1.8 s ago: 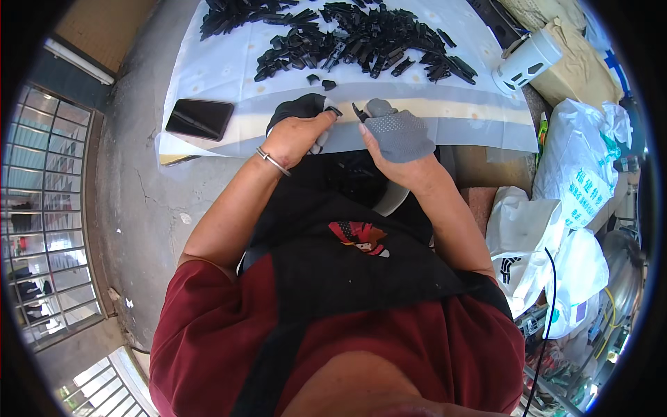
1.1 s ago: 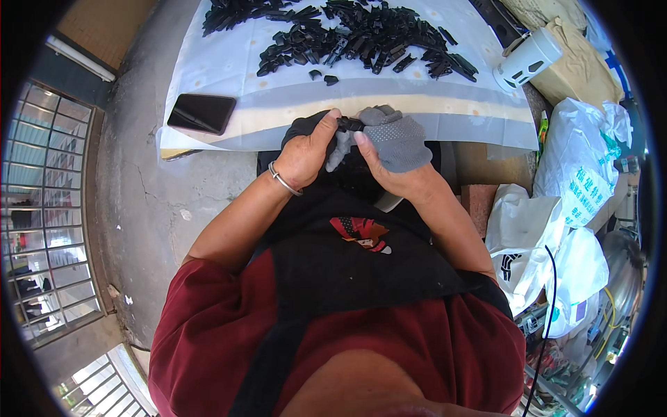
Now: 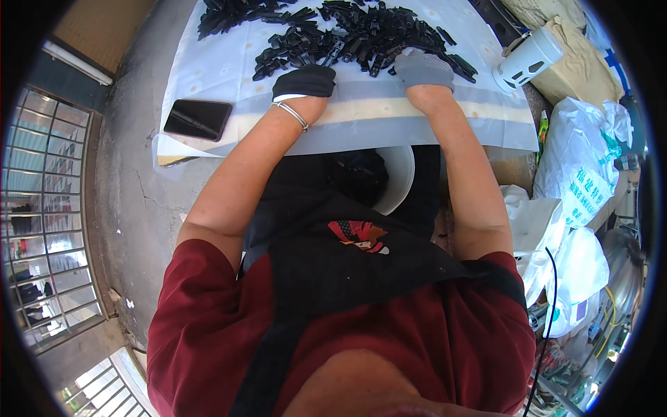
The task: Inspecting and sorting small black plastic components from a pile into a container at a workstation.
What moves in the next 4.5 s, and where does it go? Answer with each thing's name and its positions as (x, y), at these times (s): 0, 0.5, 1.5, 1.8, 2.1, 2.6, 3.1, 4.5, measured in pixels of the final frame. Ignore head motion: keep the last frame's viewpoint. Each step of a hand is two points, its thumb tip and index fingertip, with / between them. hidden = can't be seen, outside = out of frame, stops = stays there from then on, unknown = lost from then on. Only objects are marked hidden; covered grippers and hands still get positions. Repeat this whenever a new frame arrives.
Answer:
long black plastic clip: (399, 72) (398, 78) (352, 141) (351, 133) (349, 140) (352, 139) (354, 147) hidden
small black plastic cap: (311, 78) (311, 78) (311, 78) (311, 78) (311, 78) (311, 78) (311, 78) (334, 135)
long black plastic clip: hidden hidden (380, 100) (380, 100) (380, 100) (380, 100) (380, 100) (348, 143)
left hand: (321, 83)/(325, 82) (321, 97)/(320, 84) (340, 141)/(343, 147) (324, 118)/(340, 124) (327, 120)/(336, 134) (340, 123)/(345, 137) (343, 126)/(342, 143) (337, 128)/(342, 132)
right hand: (413, 72)/(408, 62) (402, 91)/(406, 85) (354, 151)/(358, 131) (353, 148)/(360, 138) (358, 152)/(366, 140) (359, 152)/(364, 140) (363, 157)/(367, 138) (343, 150)/(349, 130)

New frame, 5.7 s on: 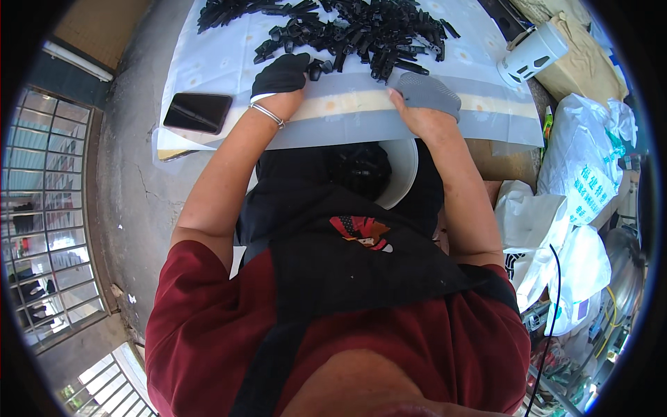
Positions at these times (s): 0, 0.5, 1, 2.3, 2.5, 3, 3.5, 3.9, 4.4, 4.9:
small black plastic cap: hidden (310, 83) hidden (337, 130) (342, 131) hidden hidden hidden hidden hidden
long black plastic clip: hidden (377, 91) (363, 103) (351, 136) (353, 136) (350, 141) hidden hidden hidden hidden
small black plastic cap: hidden hidden hidden (284, 77) (284, 77) (284, 77) (289, 85) (292, 91) (296, 98) (331, 113)
long black plastic clip: hidden hidden hidden hidden hidden hidden hidden (395, 82) (401, 97) (379, 113)
left hand: (302, 73)/(305, 59) (281, 72)/(284, 62) (310, 89)/(309, 77) (329, 114)/(335, 130) (337, 115)/(340, 131) (345, 128)/(344, 137) (289, 78)/(290, 72) (291, 89)/(291, 78) (296, 97)/(288, 88) (324, 112)/(330, 123)
right hand: (396, 88)/(407, 84) (384, 108)/(389, 98) (367, 116)/(373, 106) (358, 147)/(363, 132) (358, 149)/(365, 133) (351, 156)/(356, 139) (379, 79)/(385, 71) (403, 94)/(404, 81) (412, 96)/(408, 78) (396, 109)/(391, 93)

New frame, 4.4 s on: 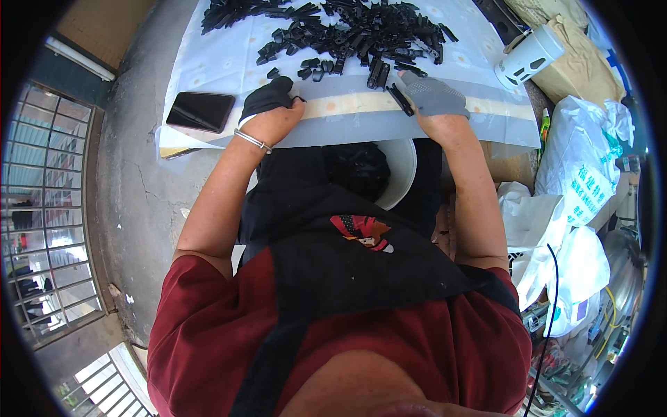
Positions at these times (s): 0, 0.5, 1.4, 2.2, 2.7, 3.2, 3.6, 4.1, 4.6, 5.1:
small black plastic cap: (298, 99) (332, 114) (337, 123) hidden hidden hidden hidden hidden hidden hidden
long black plastic clip: (400, 99) (379, 115) (354, 129) hidden hidden hidden hidden hidden hidden hidden
small black plastic cap: (304, 73) (304, 73) (304, 73) hidden hidden hidden (341, 130) (341, 124) hidden hidden
long black plastic clip: (382, 76) (382, 76) (382, 76) (382, 76) (392, 84) (361, 126) (358, 139) (354, 129) (349, 136) hidden
small black plastic cap: (273, 73) (273, 73) (273, 73) (273, 73) (273, 73) (273, 73) (273, 73) (273, 73) (273, 73) (287, 81)
left hand: (297, 99)/(290, 89) (325, 113)/(331, 124) (328, 112)/(341, 123) (328, 90)/(313, 85) (313, 88)/(314, 77) (330, 120)/(334, 100) (345, 135)/(349, 110) (330, 116)/(341, 129) (343, 122)/(340, 131) (285, 79)/(277, 68)
right hand: (411, 99)/(408, 80) (396, 111)/(390, 95) (361, 139)/(366, 126) (380, 107)/(389, 94) (395, 93)/(395, 81) (358, 136)/(355, 116) (347, 151)/(347, 129) (359, 143)/(366, 128) (349, 151)/(352, 138) (383, 102)/(380, 90)

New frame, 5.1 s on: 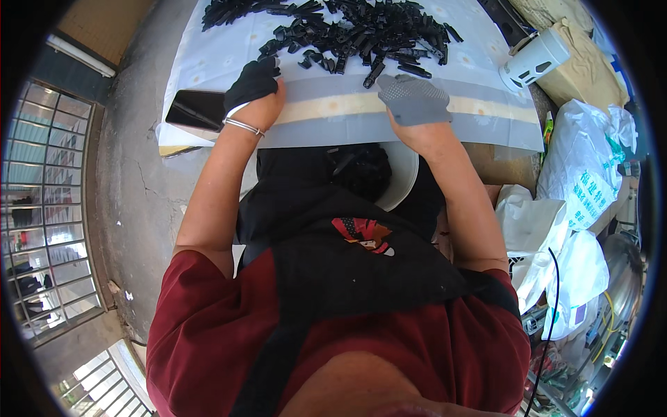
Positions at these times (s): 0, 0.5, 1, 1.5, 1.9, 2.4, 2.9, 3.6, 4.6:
small black plastic cap: (287, 81) (299, 90) (348, 124) (339, 120) (339, 124) hidden hidden hidden hidden
long black plastic clip: (373, 75) (371, 82) (363, 127) (356, 124) (353, 133) hidden hidden hidden hidden
left hand: (286, 79)/(277, 68) (311, 92)/(302, 83) (345, 131)/(342, 118) (330, 105)/(344, 116) (332, 109)/(338, 118) (341, 126)/(330, 130) (308, 68)/(315, 56) (343, 135)/(353, 109) (335, 109)/(341, 125)
right hand: (384, 103)/(381, 90) (379, 93)/(382, 82) (358, 133)/(365, 112) (359, 136)/(366, 123) (359, 145)/(365, 128) (349, 151)/(355, 139) (342, 77)/(344, 72) (349, 146)/(344, 120) (361, 150)/(363, 128)

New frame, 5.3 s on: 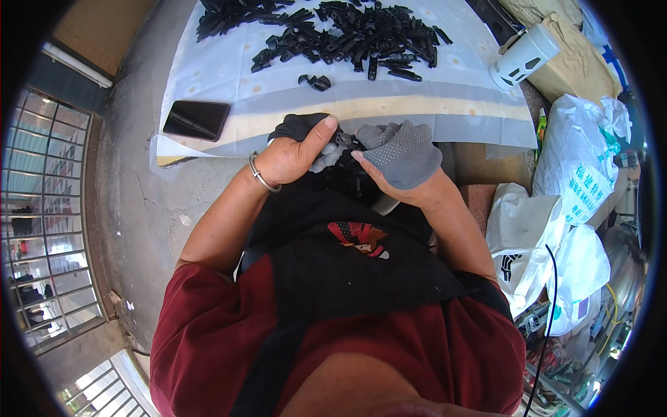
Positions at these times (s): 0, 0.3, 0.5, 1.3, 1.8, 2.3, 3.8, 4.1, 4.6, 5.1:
long black plastic clip: (352, 143) (349, 144) (346, 146) (353, 162) hidden hidden hidden hidden hidden hidden
long black plastic clip: (405, 75) (405, 75) (405, 75) (405, 75) hidden hidden (352, 126) (348, 133) (345, 137) (345, 140)
small black plastic cap: hidden hidden hidden hidden hidden hidden (345, 121) (335, 125) (334, 130) (333, 134)
left hand: (334, 117)/(330, 140) (338, 122)/(334, 137) (340, 127)/(338, 139) (347, 151)/(349, 155) (326, 90)/(325, 75) (310, 100)/(306, 80) (341, 123)/(347, 143) (326, 118)/(336, 133) (325, 119)/(335, 143) (322, 118)/(333, 137)
right hand: (359, 155)/(361, 135) (352, 152)/(357, 136) (348, 159)/(352, 143) (351, 178)/(358, 166) (406, 78)/(415, 71) (388, 97)/(395, 93) (351, 137)/(355, 129) (357, 145)/(363, 130) (350, 149)/(356, 135) (350, 152)/(354, 133)

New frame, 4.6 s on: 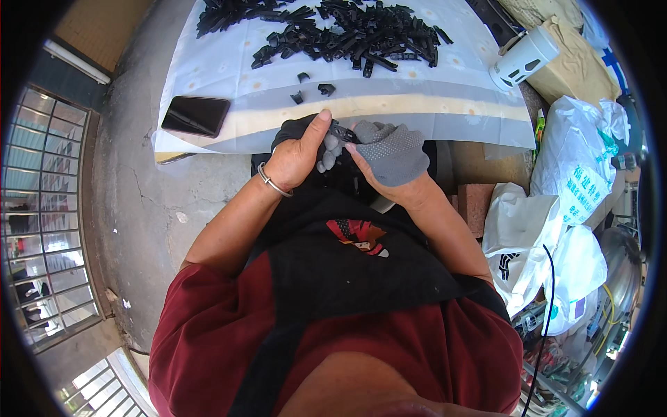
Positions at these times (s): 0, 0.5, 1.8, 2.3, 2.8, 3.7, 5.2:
small black plastic cap: (326, 90) (326, 90) hidden hidden (335, 135) stops
long black plastic clip: hidden hidden hidden (374, 86) (348, 139) (346, 140) (345, 144)
left hand: (325, 116)/(335, 140) (322, 115)/(333, 134) (323, 93)/(329, 85) (323, 86)/(322, 78) (328, 144)/(342, 124) (333, 123)/(346, 124) (330, 146)/(339, 121)
right hand: (350, 147)/(356, 133) (350, 149)/(354, 131) (374, 82)/(378, 75) (382, 94)/(389, 90) (341, 148)/(344, 130) (343, 147)/(345, 135) (340, 152)/(343, 134)

